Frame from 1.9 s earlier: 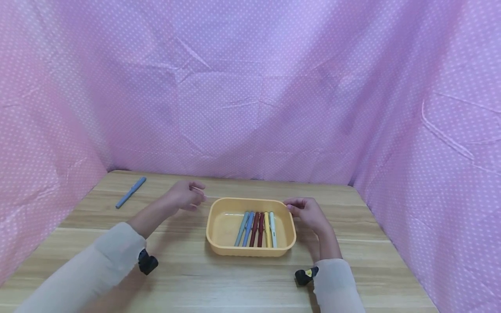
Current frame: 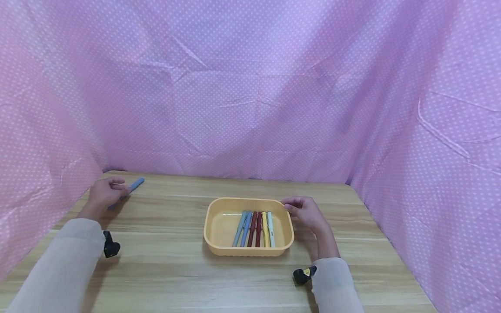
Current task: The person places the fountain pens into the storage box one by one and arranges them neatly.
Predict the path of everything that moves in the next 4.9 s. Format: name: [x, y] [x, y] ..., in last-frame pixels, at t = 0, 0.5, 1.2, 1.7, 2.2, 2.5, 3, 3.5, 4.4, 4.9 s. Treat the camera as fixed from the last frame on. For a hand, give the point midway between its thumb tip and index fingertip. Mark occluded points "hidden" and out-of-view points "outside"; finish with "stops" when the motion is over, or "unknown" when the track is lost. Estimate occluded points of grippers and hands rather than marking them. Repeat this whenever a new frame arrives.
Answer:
blue fountain pen: [128, 190] [126, 192] [128, 192] [131, 188] [134, 185] [137, 185] [141, 189] [149, 189] [164, 189] [174, 191]
left hand: [121, 187] [120, 193] [122, 193] [124, 191] [129, 188] [131, 187] [137, 188] [145, 188] [160, 189] [170, 190]

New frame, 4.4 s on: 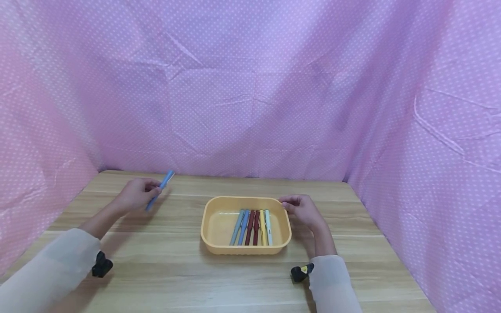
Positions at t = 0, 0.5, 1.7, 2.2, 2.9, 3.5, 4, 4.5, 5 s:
blue fountain pen: [160, 190] [170, 191] [190, 195] [198, 199] [212, 201] [226, 205] [237, 215] [237, 218] [234, 219]
left hand: [156, 189] [166, 190] [188, 195] [196, 199] [211, 201] [225, 206] [236, 216] [236, 219] [234, 223]

